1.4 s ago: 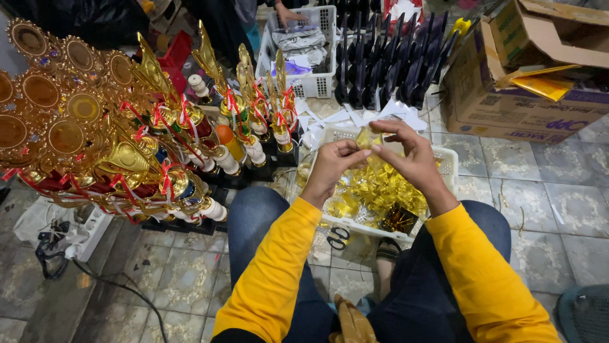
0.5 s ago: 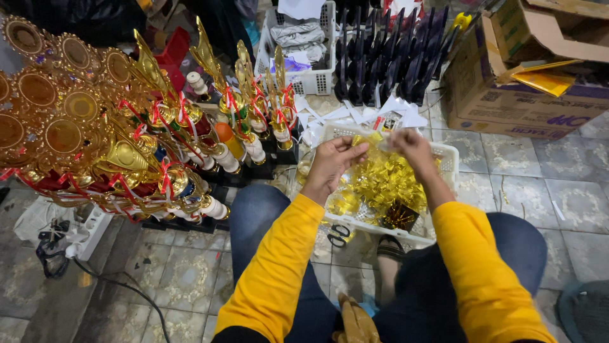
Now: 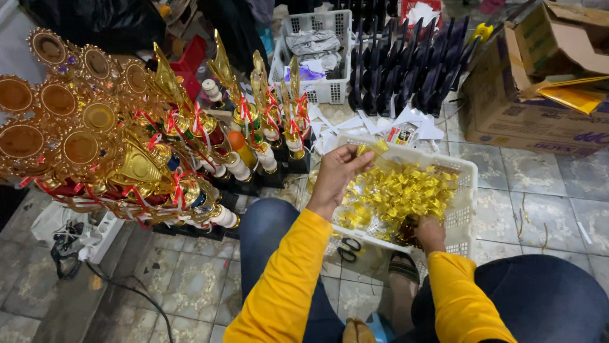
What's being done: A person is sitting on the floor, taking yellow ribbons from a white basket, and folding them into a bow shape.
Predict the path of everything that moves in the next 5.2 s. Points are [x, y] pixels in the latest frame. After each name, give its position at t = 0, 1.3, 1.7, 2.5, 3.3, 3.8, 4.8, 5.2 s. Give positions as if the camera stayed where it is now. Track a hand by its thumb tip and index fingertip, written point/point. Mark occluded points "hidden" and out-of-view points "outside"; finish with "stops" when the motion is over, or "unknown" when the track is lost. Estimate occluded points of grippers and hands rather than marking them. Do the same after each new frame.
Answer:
gold ribbon bow: [371, 149] [371, 149] [372, 151] [374, 147] [378, 155] [377, 150] [387, 156] [388, 175]
thin gold twist tie: hidden hidden hidden [387, 158] [376, 163] [378, 159] hidden hidden
left hand: [372, 154]/[366, 153] [374, 152]/[367, 152] [375, 155]/[368, 150] [367, 148]/[370, 150] [376, 152]/[370, 149] [376, 152]/[371, 142] [384, 159]/[385, 153] [381, 186]/[382, 173]
right hand: [414, 228]/[423, 222] [408, 234]/[415, 225] [450, 213]/[454, 209] [396, 165]/[392, 152] [382, 167]/[384, 152] [380, 169]/[379, 147] [393, 162]/[390, 160] [395, 169]/[402, 165]

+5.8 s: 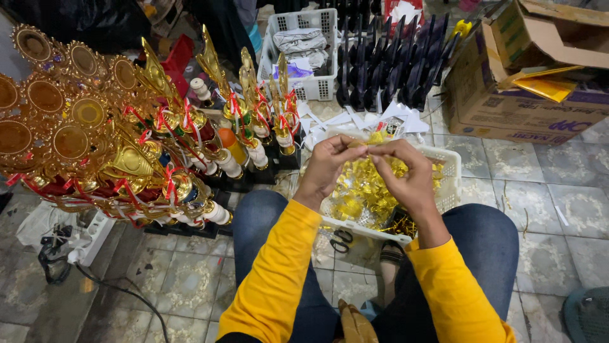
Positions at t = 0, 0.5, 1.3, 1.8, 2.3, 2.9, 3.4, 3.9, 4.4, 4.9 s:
gold ribbon bow: [369, 142] [368, 142] [368, 140] [371, 143] [379, 157] [370, 158] [379, 149] [377, 149] [375, 153] [370, 157]
left hand: [367, 150]/[362, 144] [368, 148]/[368, 143] [361, 144]/[362, 149] [374, 147]/[372, 146] [369, 156]/[373, 145] [367, 158]/[373, 154] [371, 147]/[378, 147] [370, 153]/[371, 153] [374, 156]/[372, 150] [369, 159]/[362, 150]
right hand: [373, 156]/[370, 150] [373, 153]/[374, 150] [372, 152]/[368, 153] [379, 147]/[379, 146] [381, 159]/[374, 169] [381, 159]/[376, 162] [387, 153]/[385, 144] [378, 158]/[374, 160] [378, 152]/[381, 155] [372, 155]/[379, 156]

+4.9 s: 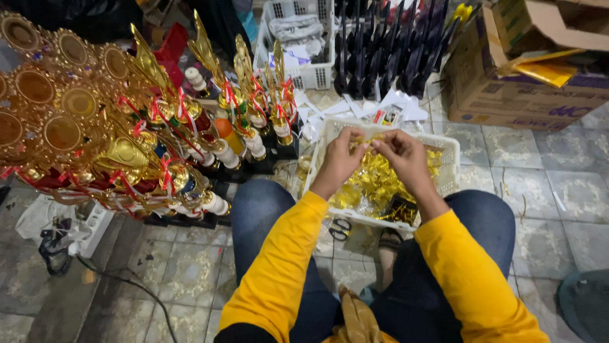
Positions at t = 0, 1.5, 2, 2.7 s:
gold ribbon piece: hidden hidden [348, 148] [374, 136]
left hand: [367, 145]/[360, 136] [346, 151]/[340, 135] [342, 148]/[341, 140] [362, 143]/[367, 139]
right hand: [370, 141]/[376, 142] [342, 198]/[347, 195] [353, 166]/[348, 143] [391, 144]/[390, 141]

